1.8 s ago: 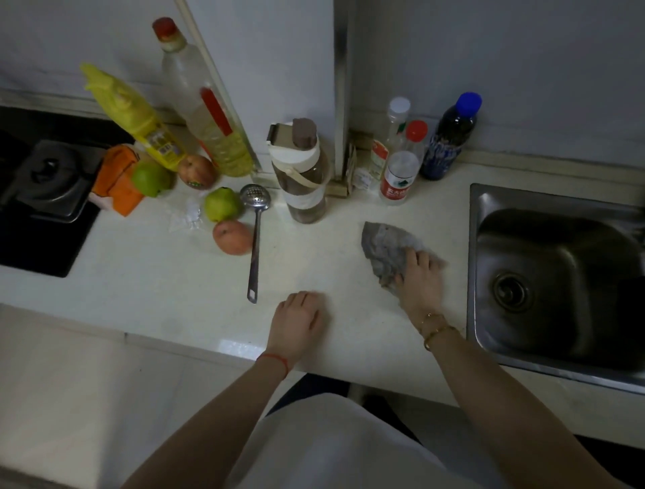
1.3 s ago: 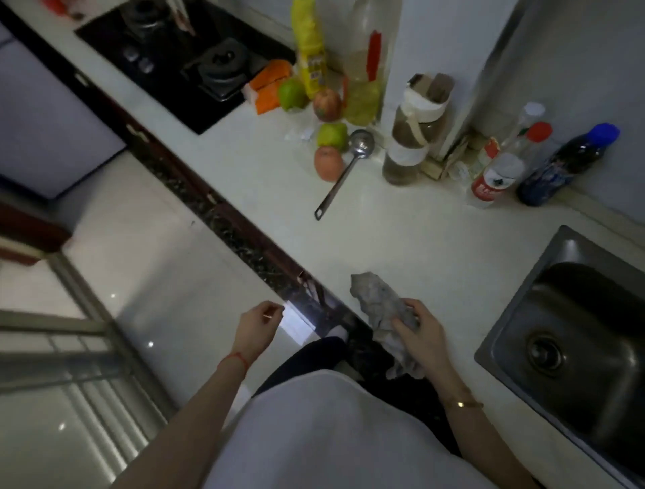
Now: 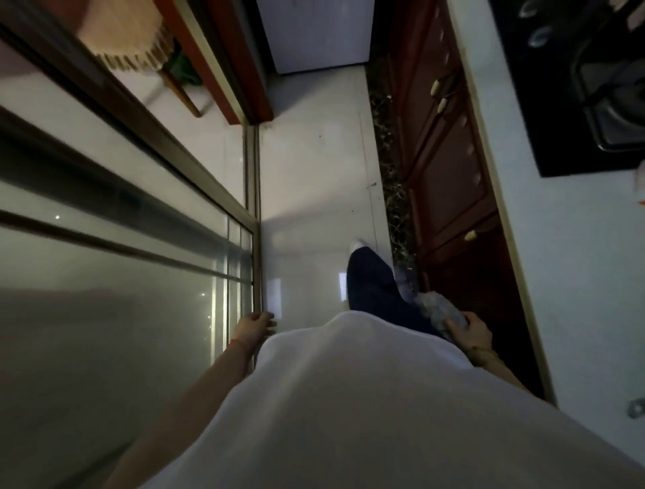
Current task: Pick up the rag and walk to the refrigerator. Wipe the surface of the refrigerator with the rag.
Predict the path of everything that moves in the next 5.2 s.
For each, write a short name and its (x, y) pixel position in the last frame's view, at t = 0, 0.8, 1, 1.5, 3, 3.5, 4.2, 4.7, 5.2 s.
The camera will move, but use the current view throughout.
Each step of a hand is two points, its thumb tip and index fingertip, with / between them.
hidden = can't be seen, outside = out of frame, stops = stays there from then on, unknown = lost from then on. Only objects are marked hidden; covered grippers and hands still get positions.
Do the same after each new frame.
gray cleaning rag: (441, 313) (394, 85) (384, 25) outside outside hidden outside outside outside
left hand: (270, 318)/(275, 323) (258, 107)/(262, 106) (242, 51)/(247, 51) outside outside outside outside outside outside
right hand: (445, 321)/(456, 320) (395, 81)/(406, 91) (384, 18)/(393, 29) outside unknown

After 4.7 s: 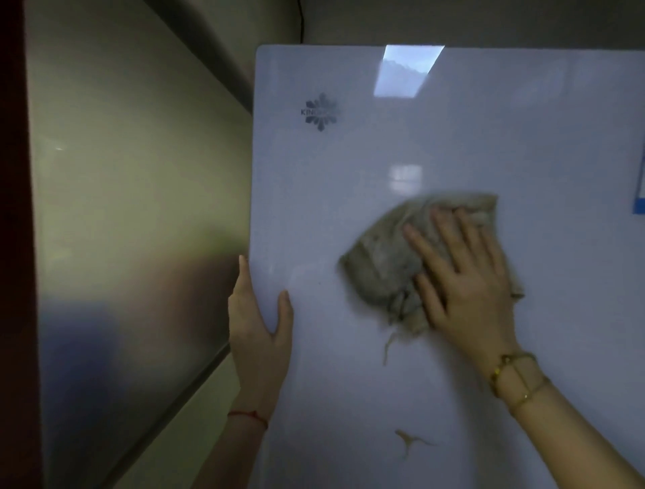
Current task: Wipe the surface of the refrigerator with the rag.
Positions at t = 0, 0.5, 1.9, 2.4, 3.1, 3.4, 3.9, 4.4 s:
gray cleaning rag: (431, 260) (430, 273) (426, 312) (410, 328) (410, 409) (423, 357) (462, 365) (474, 400)
left hand: (283, 292)/(239, 260) (282, 295)/(238, 265) (286, 324)/(242, 292) (286, 325)/(243, 293) (286, 327)/(241, 294) (285, 328)/(240, 295) (341, 378)/(324, 340) (341, 378)/(320, 338)
right hand: (420, 262)/(416, 223) (421, 274)/(421, 236) (414, 313)/(417, 275) (394, 328)/(402, 291) (394, 410)/(389, 372) (409, 360)/(414, 321) (449, 365)/(455, 328) (470, 403)/(455, 372)

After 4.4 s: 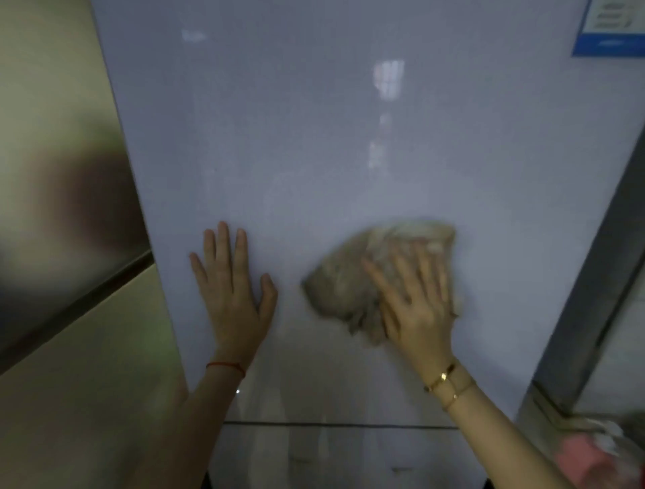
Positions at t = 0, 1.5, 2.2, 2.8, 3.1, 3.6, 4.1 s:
gray cleaning rag: (388, 277) (330, 443) (298, 484) (309, 459) outside outside (316, 488)
left hand: (261, 267)/(234, 230) (243, 454)/(235, 424) (235, 474)/(219, 461) (236, 478)/(221, 463) (236, 476)/(221, 463) (236, 476)/(220, 464) (235, 478)/(216, 465)
right hand: (385, 280)/(371, 253) (337, 435)/(318, 426) (288, 484)/(279, 468) (305, 458)/(295, 445) (307, 485)/(291, 474) outside/(283, 471) (306, 479)/(295, 471)

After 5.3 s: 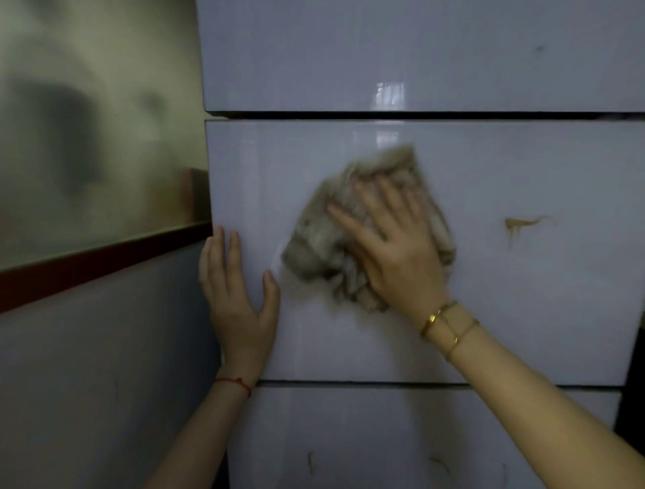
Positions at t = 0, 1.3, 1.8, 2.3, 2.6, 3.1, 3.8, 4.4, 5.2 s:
gray cleaning rag: (371, 228) (489, 301) (461, 277) (440, 283) (410, 257) (403, 210) (359, 271) (345, 448) outside
left hand: (261, 267)/(227, 235) (327, 253)/(309, 214) (325, 254)/(307, 214) (320, 259)/(302, 219) (297, 279)/(276, 239) (287, 290)/(267, 251) (281, 310)/(257, 270) (256, 468)/(230, 430) (258, 473)/(226, 443)
right hand: (352, 229)/(338, 199) (475, 295)/(472, 262) (445, 273)/(437, 242) (405, 286)/(418, 242) (393, 257)/(389, 225) (389, 210)/(380, 181) (345, 268)/(322, 259) (336, 449)/(317, 435) outside

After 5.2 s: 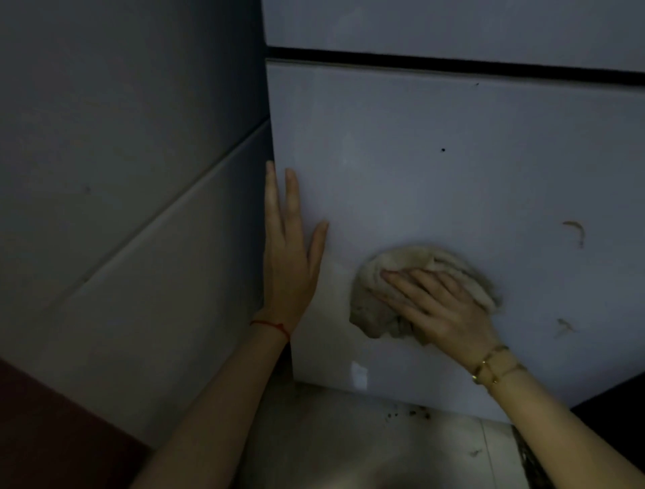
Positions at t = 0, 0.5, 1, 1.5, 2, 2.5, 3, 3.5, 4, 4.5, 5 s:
gray cleaning rag: (419, 292) (409, 307) (424, 297) (438, 261) (421, 265) (425, 259) (494, 218) (540, 229) (476, 287) (450, 338) (463, 350)
left hand: (321, 214)/(281, 171) (319, 216)/(281, 176) (320, 217)/(283, 173) (323, 218)/(283, 173) (323, 219)/(284, 172) (323, 219)/(286, 173) (399, 199)/(378, 146) (395, 202)/(373, 146) (394, 204)/(376, 148) (384, 242)/(372, 197) (382, 265)/(379, 227)
right hand: (411, 290)/(387, 275) (395, 311)/(374, 294) (414, 296)/(392, 281) (419, 260)/(396, 244) (402, 263)/(383, 241) (410, 258)/(390, 237) (472, 224)/(471, 187) (507, 236)/(526, 195) (467, 281)/(449, 263) (439, 341)/(423, 322) (456, 357)/(434, 336)

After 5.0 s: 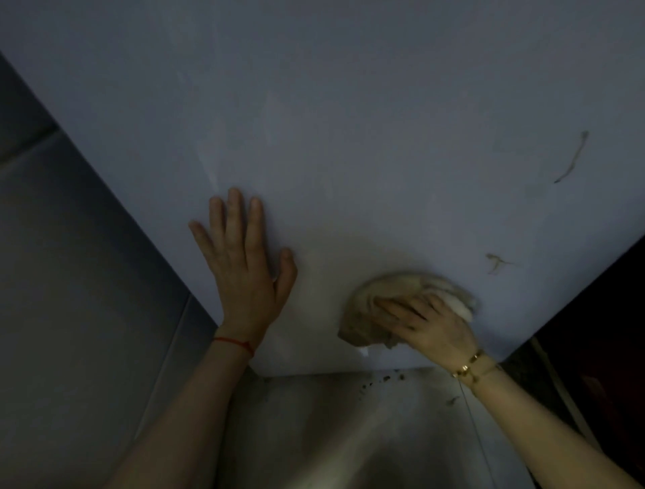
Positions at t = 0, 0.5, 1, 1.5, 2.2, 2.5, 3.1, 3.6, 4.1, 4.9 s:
gray cleaning rag: (405, 309) (394, 255) (404, 191) (414, 165) (549, 141) (434, 193) (458, 275) (449, 280) (490, 245) (501, 222)
left hand: (283, 239)/(248, 196) (283, 202)/(246, 151) (292, 189)/(259, 131) (293, 193)/(262, 133) (292, 192)/(263, 133) (293, 194)/(262, 132) (319, 216)/(297, 165) (316, 213)/(296, 160) (317, 212)/(294, 162) (304, 213)/(275, 167)
right hand: (401, 316)/(372, 301) (383, 255)/(365, 237) (393, 195)/(367, 163) (405, 171)/(389, 125) (538, 146)/(536, 82) (427, 193)/(394, 166) (449, 273)/(439, 248) (442, 283)/(442, 256) (458, 251)/(488, 215) (472, 225)/(478, 188)

